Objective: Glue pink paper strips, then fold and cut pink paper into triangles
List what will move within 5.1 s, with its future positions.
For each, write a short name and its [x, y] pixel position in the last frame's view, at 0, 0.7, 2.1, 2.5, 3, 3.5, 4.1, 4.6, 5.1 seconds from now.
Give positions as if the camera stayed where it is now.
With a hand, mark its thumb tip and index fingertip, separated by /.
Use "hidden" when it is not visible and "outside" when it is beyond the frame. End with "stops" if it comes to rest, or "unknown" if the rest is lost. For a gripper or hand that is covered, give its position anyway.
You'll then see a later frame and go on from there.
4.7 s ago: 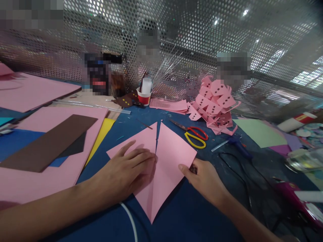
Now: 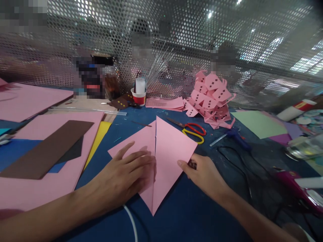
left hand: [148, 175]/[158, 166] [148, 175]/[159, 167] [150, 177]/[158, 167] [150, 177]/[156, 168] [148, 177]/[159, 169] [152, 181]/[159, 167] [152, 180]/[158, 168] [152, 180]/[158, 169] [152, 183]/[158, 167]

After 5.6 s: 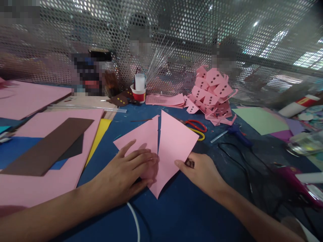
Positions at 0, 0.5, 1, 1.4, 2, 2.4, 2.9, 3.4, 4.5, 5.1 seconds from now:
left hand: [153, 177]/[161, 164] [152, 177]/[160, 166] [152, 177]/[162, 167] [152, 176]/[162, 168] [151, 177]/[161, 170] [152, 177]/[162, 170] [152, 176]/[164, 167] [152, 176]/[164, 167] [152, 177]/[164, 167] [152, 178]/[162, 172]

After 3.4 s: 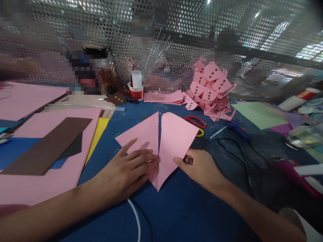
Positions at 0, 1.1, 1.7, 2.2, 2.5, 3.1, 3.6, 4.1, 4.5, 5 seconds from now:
left hand: [151, 173]/[163, 163] [152, 173]/[163, 163] [151, 174]/[161, 169] [152, 176]/[161, 174] [152, 176]/[161, 174] [152, 176]/[161, 174] [152, 176]/[163, 168] [153, 175]/[163, 167] [152, 175]/[163, 168] [152, 175]/[163, 165]

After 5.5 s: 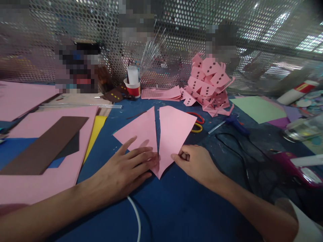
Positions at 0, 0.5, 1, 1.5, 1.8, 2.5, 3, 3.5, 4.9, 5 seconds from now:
left hand: [151, 171]/[162, 162] [150, 172]/[162, 164] [150, 171]/[162, 164] [151, 172]/[161, 164] [151, 172]/[161, 164] [151, 175]/[162, 165] [151, 174]/[162, 165] [151, 174]/[162, 165] [153, 180]/[163, 167] [153, 180]/[163, 169]

